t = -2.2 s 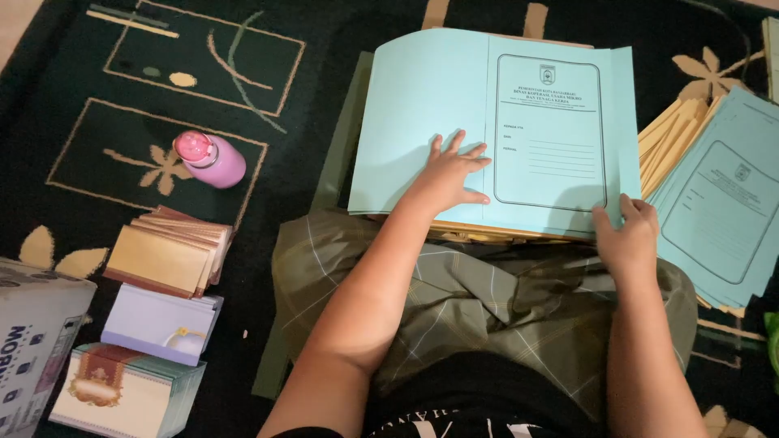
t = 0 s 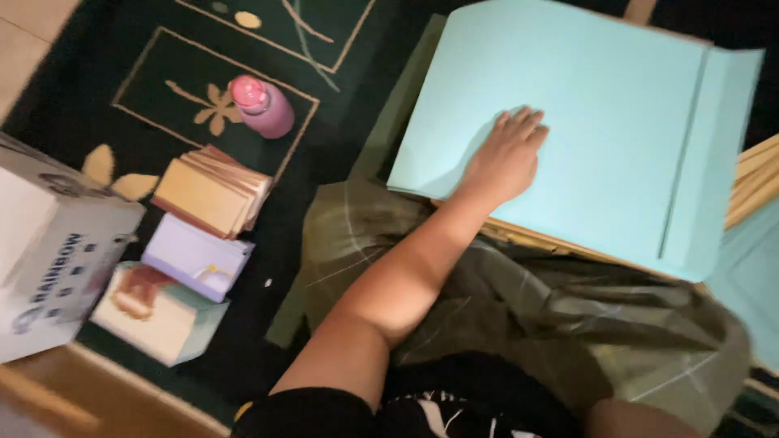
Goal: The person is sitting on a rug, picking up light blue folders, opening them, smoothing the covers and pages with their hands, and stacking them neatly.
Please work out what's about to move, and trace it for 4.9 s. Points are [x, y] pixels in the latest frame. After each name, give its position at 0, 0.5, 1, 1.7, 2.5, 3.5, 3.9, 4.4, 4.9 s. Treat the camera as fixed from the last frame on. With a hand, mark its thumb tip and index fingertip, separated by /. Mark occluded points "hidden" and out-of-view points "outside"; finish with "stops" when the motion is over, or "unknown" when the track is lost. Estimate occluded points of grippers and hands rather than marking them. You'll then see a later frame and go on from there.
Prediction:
light blue folder: [578, 136] [570, 137] [570, 141] [573, 143] [566, 139] [555, 137] [563, 138] [564, 152] [566, 136]
left hand: [533, 161]/[546, 139] [543, 158]/[555, 137] [545, 168]/[551, 146] [562, 178]/[569, 150] [551, 176]/[563, 145] [545, 163]/[556, 134] [542, 157]/[549, 128] [526, 160]/[532, 125] [526, 151]/[532, 116]

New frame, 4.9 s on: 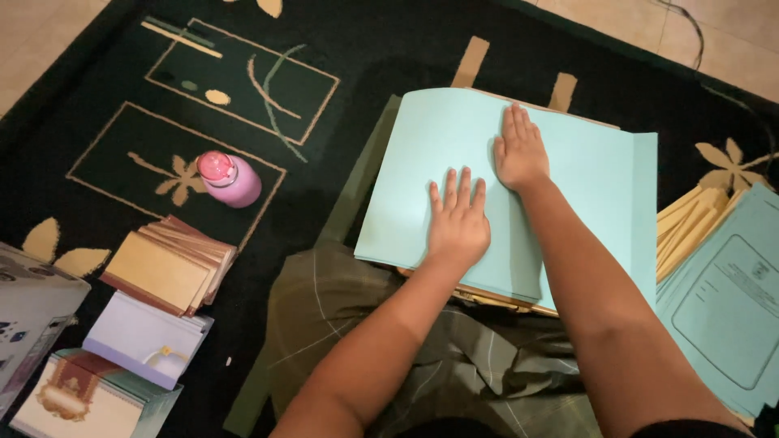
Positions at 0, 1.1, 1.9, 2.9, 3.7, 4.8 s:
light blue folder: [511, 197] [511, 201] [525, 211] [537, 208] [528, 208] [528, 212]
left hand: [478, 213]/[480, 181] [472, 216]/[472, 183] [496, 243]/[496, 209] [518, 219]/[514, 189] [521, 123]/[508, 99] [485, 302]/[518, 253]
right hand: [497, 140]/[508, 111] [494, 135]/[506, 110] [550, 275]/[596, 257] [554, 275]/[599, 258] [559, 271]/[602, 252] [536, 316]/[551, 260]

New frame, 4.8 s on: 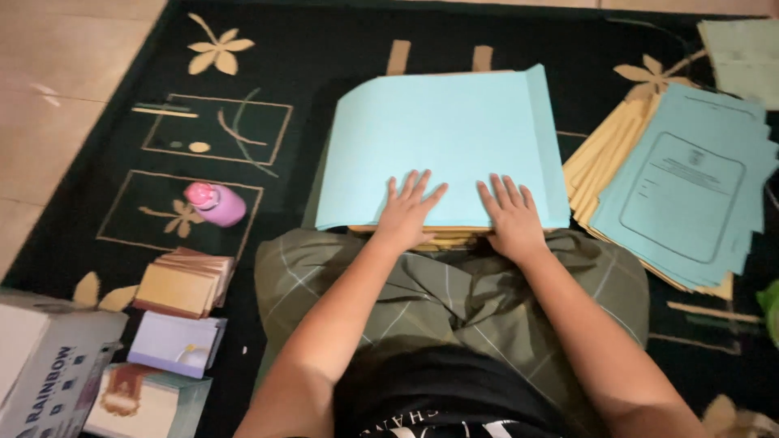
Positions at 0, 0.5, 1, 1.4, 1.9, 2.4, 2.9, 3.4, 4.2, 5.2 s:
light blue folder: [443, 148] [428, 104] [420, 91] [419, 94] [417, 88] [417, 94] [420, 87] [425, 153] [422, 151] [433, 157]
low wooden lap desk: [448, 238] [434, 187] [432, 171] [428, 170] [425, 166] [420, 174] [425, 171] [433, 242] stops
left hand: [433, 236]/[445, 185] [413, 187]/[428, 139] [415, 165]/[427, 122] [413, 163]/[424, 119] [410, 174]/[410, 131] [349, 138]/[337, 137] [349, 140]/[332, 147] [347, 216]/[329, 217] [264, 209]/[277, 215] [422, 169]/[410, 147]
right hand: [491, 239]/[481, 184] [473, 189]/[463, 138] [472, 170]/[459, 120] [470, 167]/[458, 116] [458, 166]/[454, 119] [475, 167]/[497, 141] [506, 137]/[531, 141] [522, 206]/[537, 209] [500, 195]/[533, 173] [475, 190]/[495, 163]

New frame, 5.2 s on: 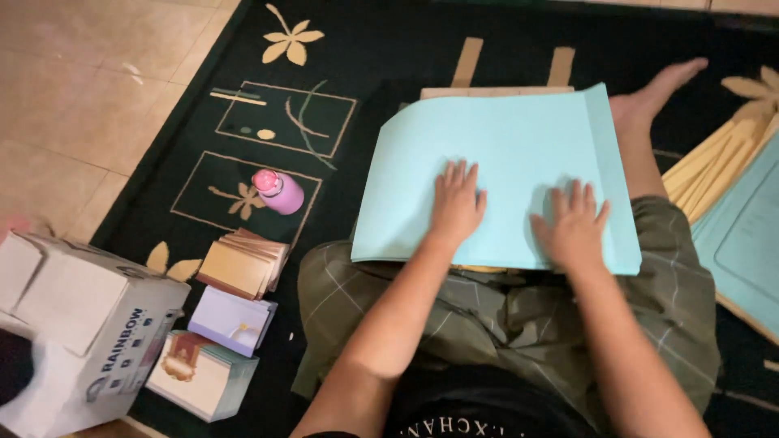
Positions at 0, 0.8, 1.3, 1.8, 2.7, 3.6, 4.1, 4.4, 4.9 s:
light blue folder: [497, 180] [505, 181] [510, 189] [513, 184] [397, 181] [397, 181] [397, 181] hidden hidden
light blue folder: [745, 237] [745, 237] [745, 237] outside hidden [527, 179] stops
left hand: [483, 192]/[472, 167] [501, 201]/[492, 171] [599, 220]/[593, 192] [621, 228]/[593, 187] [518, 201]/[530, 194] [461, 197]/[451, 169] [468, 201]/[464, 177] [458, 199]/[452, 174] [474, 220]/[466, 189]
right hand: [540, 217]/[567, 189] [567, 208]/[608, 189] [736, 247]/[738, 239] [677, 253]/[719, 249] [623, 102]/[611, 65] [573, 226]/[602, 204] [594, 235]/[615, 216] [606, 236]/[618, 220] [610, 237]/[619, 217]

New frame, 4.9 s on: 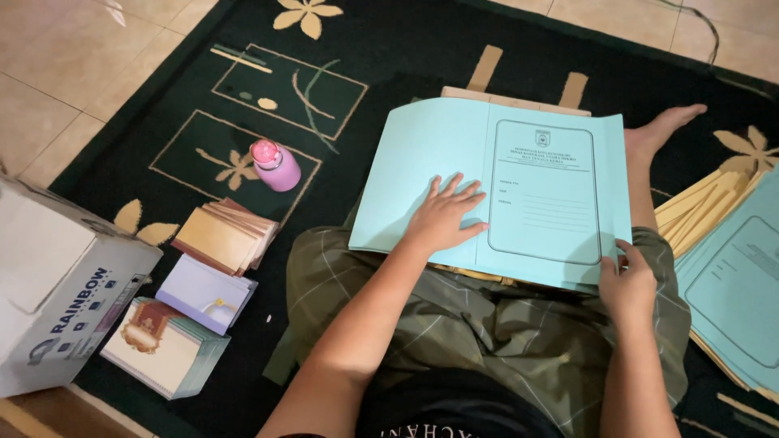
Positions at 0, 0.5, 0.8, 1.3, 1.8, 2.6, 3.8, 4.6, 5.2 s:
light blue folder: [542, 195] [537, 191] [539, 188] [544, 172] [484, 175] [512, 191] [488, 200] [485, 191] [499, 187]
left hand: [486, 226]/[480, 195] [483, 226]/[478, 195] [483, 226]/[477, 194] [498, 226]/[495, 198] [417, 156]/[454, 154] [499, 194]/[496, 167] [494, 206]/[490, 173] [500, 200]/[491, 169] [477, 217]/[476, 188]
right hand: [607, 262]/[617, 246] [602, 263]/[616, 246] [613, 246]/[612, 236] [541, 204]/[514, 195] [500, 208]/[480, 199] [569, 236]/[605, 220] [573, 150]/[597, 149] [592, 133]/[609, 120] [540, 199]/[561, 175]

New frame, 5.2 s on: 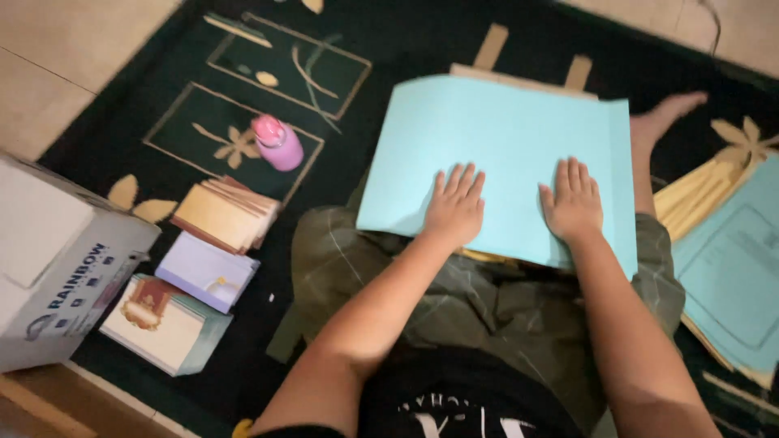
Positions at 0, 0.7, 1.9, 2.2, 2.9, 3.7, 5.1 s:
light blue folder: [502, 170] [510, 175] [511, 178] [507, 175] [517, 178] [511, 179] [503, 178]
left hand: [480, 198]/[479, 171] [466, 195]/[463, 164] [452, 195]/[457, 164] [452, 196]/[455, 164] [462, 194]/[458, 165] [489, 206]/[487, 178] [498, 138]/[495, 113]
right hand: [540, 182]/[561, 160] [487, 167]/[491, 139] [486, 234]/[489, 202] [486, 166]/[491, 139] [493, 221]/[502, 188] [524, 129]/[546, 109] [563, 128]/[598, 110]

